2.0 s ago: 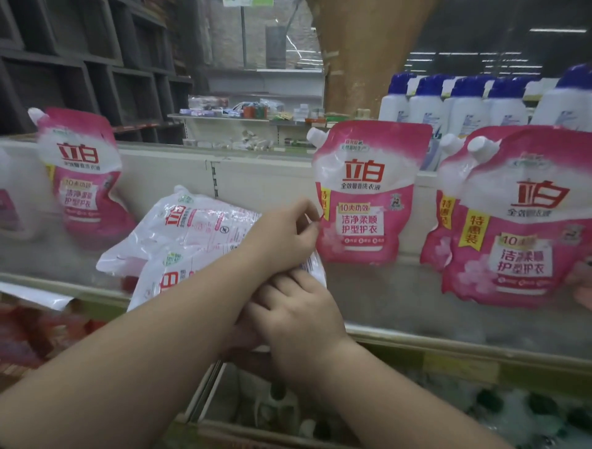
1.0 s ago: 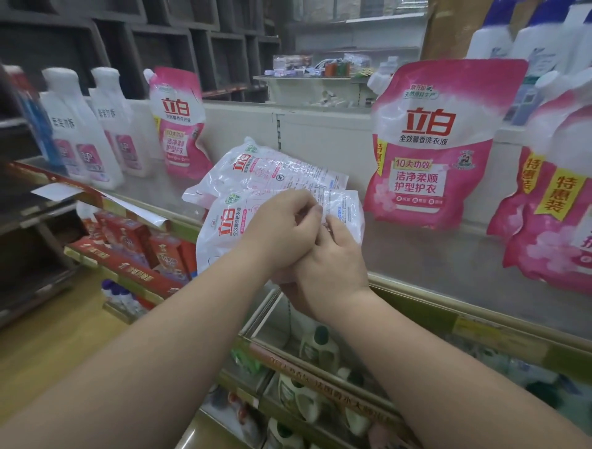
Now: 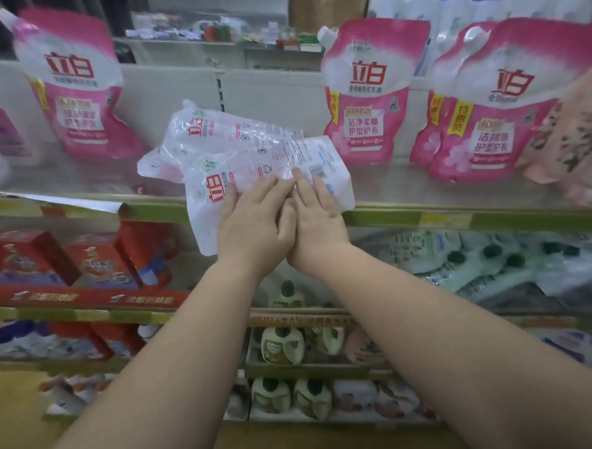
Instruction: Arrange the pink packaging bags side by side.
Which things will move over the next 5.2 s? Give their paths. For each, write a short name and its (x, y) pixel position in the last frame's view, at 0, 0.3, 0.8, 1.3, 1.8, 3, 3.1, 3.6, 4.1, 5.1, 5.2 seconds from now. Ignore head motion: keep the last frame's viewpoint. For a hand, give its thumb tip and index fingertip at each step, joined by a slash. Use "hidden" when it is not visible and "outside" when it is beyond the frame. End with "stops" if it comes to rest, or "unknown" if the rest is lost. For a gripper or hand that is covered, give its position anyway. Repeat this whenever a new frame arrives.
pink spouted detergent pouch: (268, 185) (261, 188) (268, 183) (276, 179) (277, 168) (345, 113) (354, 108) (372, 101) stops
left hand: (286, 203)/(291, 177) (271, 216)/(274, 185) (264, 225)/(247, 196) (254, 223)/(237, 207) (164, 194)/(179, 182) (312, 103)/(307, 117) (325, 97)/(311, 114) (337, 130)/(339, 128) (321, 127)/(334, 129) (314, 146)/(326, 146) (313, 146)/(325, 147)
right hand: (286, 229)/(277, 176) (261, 234)/(256, 182) (261, 229)/(255, 188) (262, 219)/(257, 186) (273, 188)/(264, 172) (390, 92)/(382, 120) (396, 91)/(388, 118) (413, 95)/(403, 122) (419, 107)/(396, 130) (420, 113)/(399, 122) (420, 112)/(399, 121)

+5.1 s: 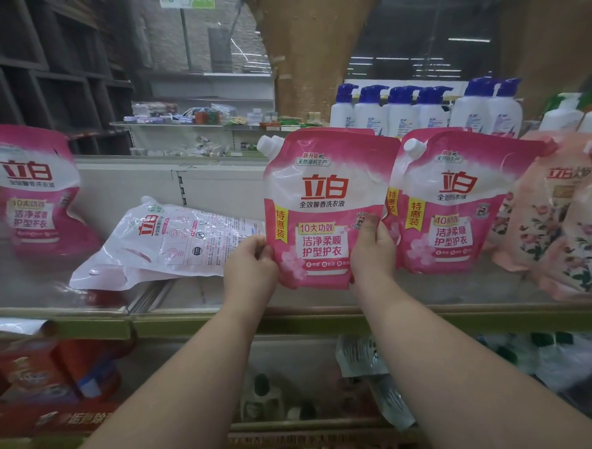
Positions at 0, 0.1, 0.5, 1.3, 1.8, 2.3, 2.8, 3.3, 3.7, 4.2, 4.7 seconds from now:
pink spouted detergent pouch: (324, 208) (323, 208) (331, 206) (340, 203) stops
left hand: (267, 247)/(280, 247) (267, 248)/(280, 249) (274, 244)/(286, 245) (287, 238)/(296, 235) (285, 236)/(293, 234) (283, 236)/(286, 232) (270, 242)/(271, 244) (192, 253)/(190, 246) (144, 282)/(158, 251) (127, 275)/(145, 258) (132, 277)/(145, 266)
right hand: (373, 213)/(353, 221) (372, 212)/(354, 219) (380, 206)/(355, 220) (388, 203)/(365, 219) (385, 202)/(364, 210) (388, 210)/(369, 226) (342, 221)/(368, 220) (241, 243)/(260, 237) (183, 274)/(203, 239) (174, 282)/(181, 233) (194, 279)/(182, 237)

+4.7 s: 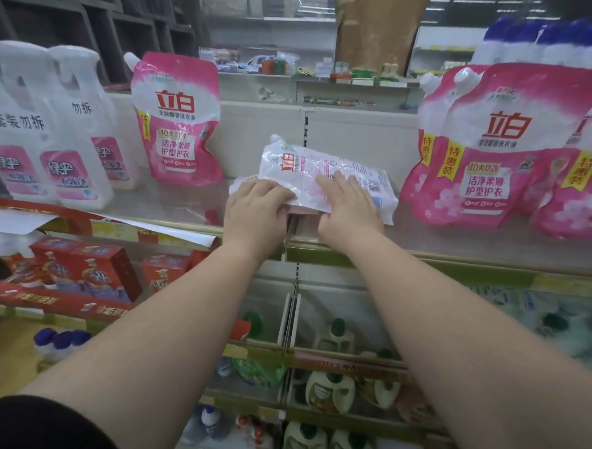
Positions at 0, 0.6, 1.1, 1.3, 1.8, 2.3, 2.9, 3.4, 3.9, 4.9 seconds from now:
pink spouted detergent pouch: (324, 178) (326, 175) (344, 156) (351, 146) (383, 140) (391, 143) (389, 144) (388, 142) (385, 148) (371, 153)
pink spouted detergent pouch: (242, 187) (242, 187) (242, 187) (242, 187) (242, 187) (290, 189) (294, 187) (293, 168) stops
left hand: (279, 208)/(288, 199) (293, 210)/(296, 192) (296, 147)/(273, 116) (312, 156)/(293, 132) (355, 169)/(339, 157) (365, 194)/(350, 179) (362, 196)/(343, 184) (367, 156)/(347, 161) (377, 149)/(372, 152) (355, 147)/(363, 147)
right hand: (333, 216)/(320, 175) (336, 208)/(323, 168) (351, 179)/(339, 151) (374, 155)/(361, 135) (412, 145)/(407, 129) (422, 150)/(416, 150) (413, 148)/(411, 160) (412, 152)/(408, 155) (414, 149)/(412, 151) (404, 147)/(399, 152)

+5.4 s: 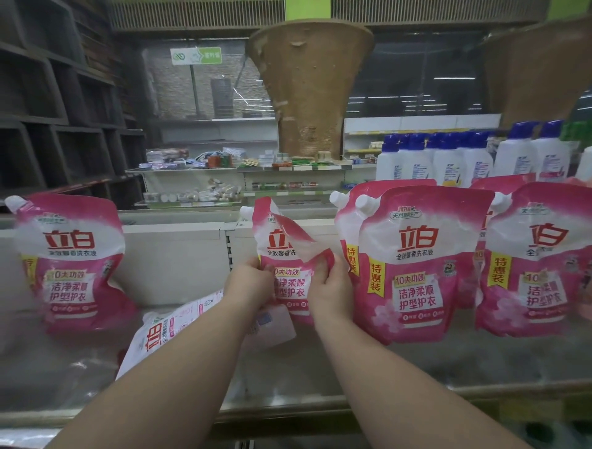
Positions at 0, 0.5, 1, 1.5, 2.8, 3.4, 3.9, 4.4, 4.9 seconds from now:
pink spouted detergent pouch: (290, 262) (276, 256) (278, 254) (289, 250) (278, 248) (275, 248) (275, 250) (267, 254) (267, 254)
pink spouted detergent pouch: (190, 324) (190, 324) (190, 324) (190, 324) (190, 324) (190, 324) (190, 324) (190, 324) (149, 367)
left hand: (269, 262)/(276, 264) (251, 265)/(261, 264) (240, 266)/(258, 264) (260, 256)/(267, 258) (230, 257)/(242, 261) (226, 258)/(237, 260) (219, 268)/(219, 255) (197, 298)/(203, 280) (170, 369)/(178, 347)
right hand: (325, 256)/(322, 261) (314, 247)/(306, 254) (316, 247)/(306, 255) (328, 243)/(324, 244) (321, 238)/(312, 254) (314, 237)/(308, 262) (311, 242)/(313, 258) (290, 278)/(309, 271) (186, 361)/(200, 307)

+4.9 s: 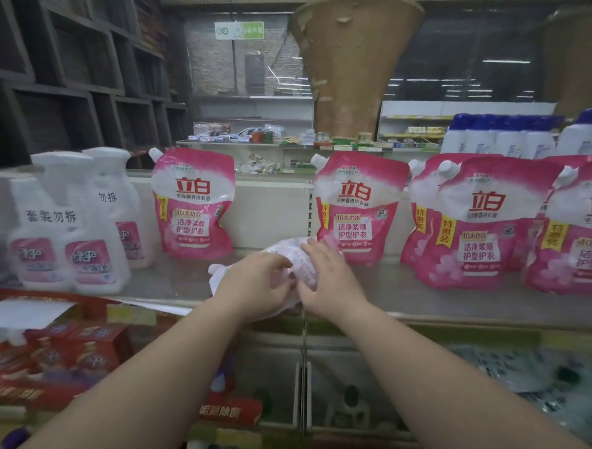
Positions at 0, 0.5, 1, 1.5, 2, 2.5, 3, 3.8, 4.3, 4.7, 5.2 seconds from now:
pink spouted detergent pouch: (287, 268) (279, 265) (286, 255) (287, 237) (323, 222) (336, 220) (338, 219) (337, 219) (364, 219) stops
left hand: (294, 276)/(290, 265) (247, 323)/(261, 302) (271, 268)/(263, 265) (233, 271)/(224, 246) (275, 212)/(280, 222) (287, 201)/(294, 212) (290, 223)/(297, 237) (293, 231)/(301, 236) (321, 227)/(331, 233) (317, 226)/(328, 229) (318, 231)/(328, 234)
right hand: (298, 275)/(304, 240) (275, 327)/(268, 280) (269, 267)/(265, 270) (302, 220)/(295, 229) (355, 187)/(348, 199) (372, 183)/(370, 197) (378, 222)/(364, 232) (382, 222)/(364, 230) (413, 214)/(396, 215) (411, 220)/(396, 221) (406, 222)/(390, 224)

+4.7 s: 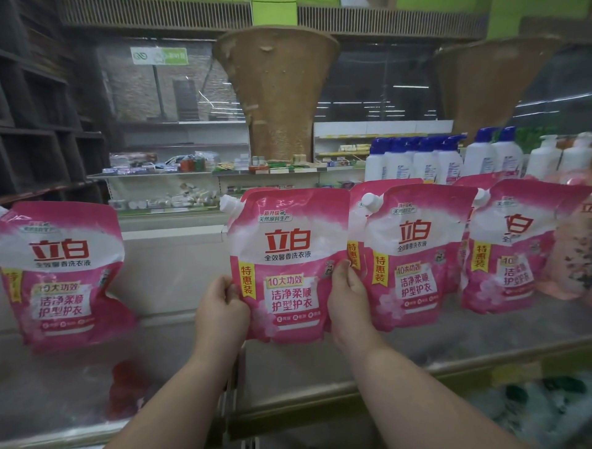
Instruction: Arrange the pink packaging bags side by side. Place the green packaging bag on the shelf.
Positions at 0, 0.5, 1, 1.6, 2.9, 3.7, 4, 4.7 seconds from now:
left hand: (234, 285)/(248, 286) (236, 291)/(249, 293) (239, 292)/(252, 289) (255, 304)/(255, 302) (239, 309)/(234, 313) (335, 419)/(327, 420) outside outside
right hand: (342, 261)/(328, 261) (338, 263)/(323, 264) (341, 263)/(321, 269) (335, 267)/(319, 272) (340, 291)/(334, 288) (380, 369)/(374, 394) outside outside

